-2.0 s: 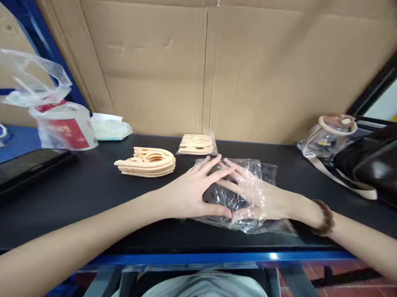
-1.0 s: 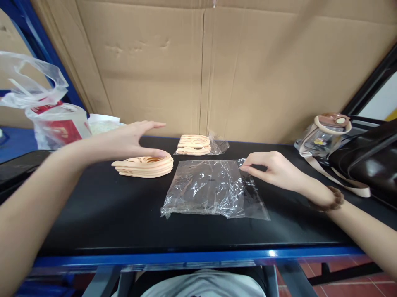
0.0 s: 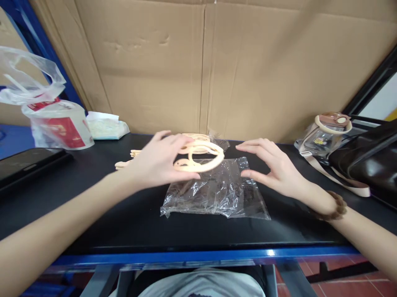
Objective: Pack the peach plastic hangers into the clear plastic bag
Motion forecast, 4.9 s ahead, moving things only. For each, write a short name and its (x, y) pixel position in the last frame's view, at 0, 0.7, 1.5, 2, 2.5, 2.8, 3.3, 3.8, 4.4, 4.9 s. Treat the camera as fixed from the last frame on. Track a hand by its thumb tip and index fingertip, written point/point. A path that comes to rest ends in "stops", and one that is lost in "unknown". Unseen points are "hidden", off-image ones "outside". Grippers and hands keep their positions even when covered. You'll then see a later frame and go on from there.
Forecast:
peach folding hanger: (197, 157) (218, 177) (212, 180) (212, 181) (212, 181) (213, 183) (212, 183) (214, 179) (215, 179) (265, 145)
left hand: (200, 178)/(194, 146) (218, 192)/(215, 167) (217, 180)/(204, 186) (216, 190)/(205, 181) (215, 190)/(212, 177) (216, 192)/(213, 179) (214, 182)/(213, 178) (214, 183)/(208, 178) (213, 171)/(212, 176) (209, 170)/(212, 158)
right hand: (241, 174)/(237, 150) (230, 196)/(222, 162) (235, 193)/(222, 178) (232, 196)/(220, 172) (231, 195)/(221, 171) (230, 200)/(221, 170) (230, 198)/(221, 170) (231, 196)/(222, 166) (231, 196)/(223, 166) (272, 154)/(271, 120)

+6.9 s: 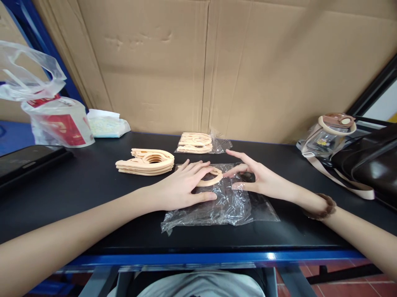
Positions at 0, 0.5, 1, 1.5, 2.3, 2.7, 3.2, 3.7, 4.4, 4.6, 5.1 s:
peach folding hanger: (146, 158) (146, 158) (148, 159) (163, 150) (221, 172) (224, 173) (267, 163) (258, 178) (232, 172) (227, 174) (221, 176)
left hand: (216, 198)/(217, 170) (207, 166)/(210, 144) (144, 169)/(154, 147) (162, 159)/(164, 138) (216, 191)/(220, 154) (219, 196)/(221, 152) (206, 169)/(207, 164) (207, 171)/(207, 172) (208, 173)/(210, 167) (210, 187)/(207, 162) (212, 189)/(204, 160)
right hand: (234, 187)/(226, 151) (246, 171)/(230, 151) (253, 158)/(240, 147) (251, 158)/(240, 147) (236, 194)/(230, 153) (237, 190)/(233, 152) (277, 168)/(273, 148) (271, 187)/(264, 168) (250, 181)/(249, 166) (244, 185)/(242, 162) (237, 186)/(235, 163)

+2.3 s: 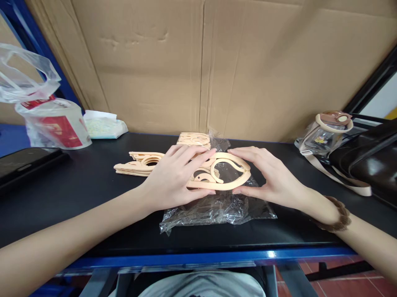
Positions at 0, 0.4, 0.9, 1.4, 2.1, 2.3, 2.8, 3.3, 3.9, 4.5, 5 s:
clear plastic bag: (217, 199) (217, 199) (217, 199) (216, 195) (223, 192) (219, 192) (221, 194) (226, 198) (227, 202) stops
peach folding hanger: hidden hidden (200, 175) (200, 176) (202, 173) (200, 172) (201, 174) (205, 177) (205, 180) (204, 182) (204, 184)
peach folding hanger: (218, 171) (221, 172) (265, 161) (256, 176) (230, 171) (225, 173) (219, 175) (211, 176) (208, 177) (206, 179) (206, 181)
left hand: (214, 190)/(218, 154) (217, 195)/(219, 152) (204, 169)/(206, 164) (205, 171)/(205, 171) (207, 172)/(209, 167) (208, 187)/(205, 161) (211, 189)/(202, 160) (214, 195)/(208, 166) (211, 192)/(211, 169) (212, 187)/(214, 166) (207, 165)/(215, 161)
right hand: (234, 193)/(227, 152) (236, 189)/(230, 151) (275, 166)/(271, 146) (269, 185)/(262, 167) (248, 180)/(247, 165) (242, 184)/(240, 161) (236, 185)/(233, 162) (228, 190)/(222, 160) (231, 187)/(221, 159) (227, 194)/(218, 160) (226, 195)/(218, 161)

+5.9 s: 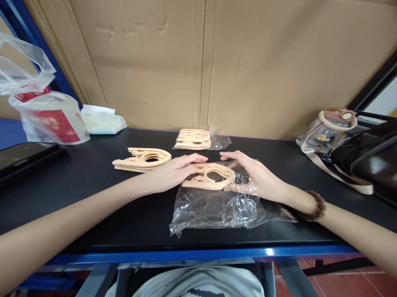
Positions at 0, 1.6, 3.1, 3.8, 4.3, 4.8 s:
clear plastic bag: (227, 199) (225, 198) (225, 197) (226, 197) (222, 197) (218, 198)
peach folding hanger: (143, 158) (145, 159) (279, 177) (255, 196) (230, 203) (204, 204)
left hand: (201, 166)/(209, 161) (138, 166)/(150, 149) (210, 178)/(223, 175) (213, 224)/(224, 171) unknown
right hand: (227, 190)/(220, 155) (251, 163)/(242, 143) (287, 184)/(265, 156) (271, 216)/(239, 173) (262, 209)/(232, 171) (236, 210)/(217, 164)

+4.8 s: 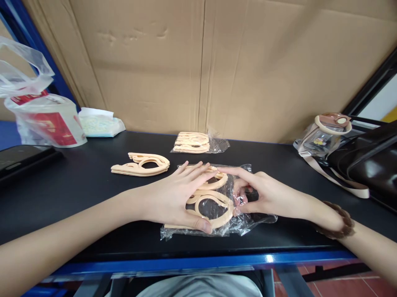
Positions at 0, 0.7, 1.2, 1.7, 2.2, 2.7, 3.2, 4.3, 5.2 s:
peach folding hanger: (142, 163) (142, 163) (143, 164) (207, 164) (235, 168) (272, 189) hidden (222, 203) (201, 203)
left hand: (210, 233)/(222, 174) (175, 176)/(183, 138) (145, 170)/(155, 150) (208, 178)/(211, 139) (223, 194)/(225, 144) (213, 221)/(220, 175) unknown
right hand: (234, 215)/(215, 169) (254, 197)/(231, 154) (249, 165)/(241, 143) (236, 191)/(233, 147) (237, 184)/(234, 141) (283, 203)/(256, 166) unknown

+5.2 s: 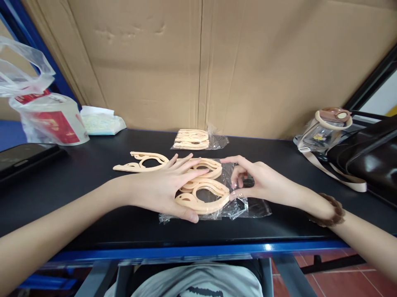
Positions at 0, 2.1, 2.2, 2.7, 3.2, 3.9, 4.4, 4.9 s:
peach folding hanger: (142, 163) (194, 148) (199, 148) (221, 151) (270, 177) (238, 177) (232, 176) (212, 177)
left hand: (198, 222)/(213, 170) (192, 165)/(204, 137) (201, 165)/(209, 137) (225, 171)/(225, 124) (160, 206)/(179, 165) (162, 207)/(180, 166) (196, 204)/(210, 170) (228, 208)/(233, 178)
right hand: (230, 197)/(219, 162) (265, 236)/(269, 210) (232, 195)/(242, 184) (228, 168)/(243, 149) (278, 189)/(294, 174) (249, 191)/(260, 173) (246, 192)/(250, 173) (229, 190)/(235, 172)

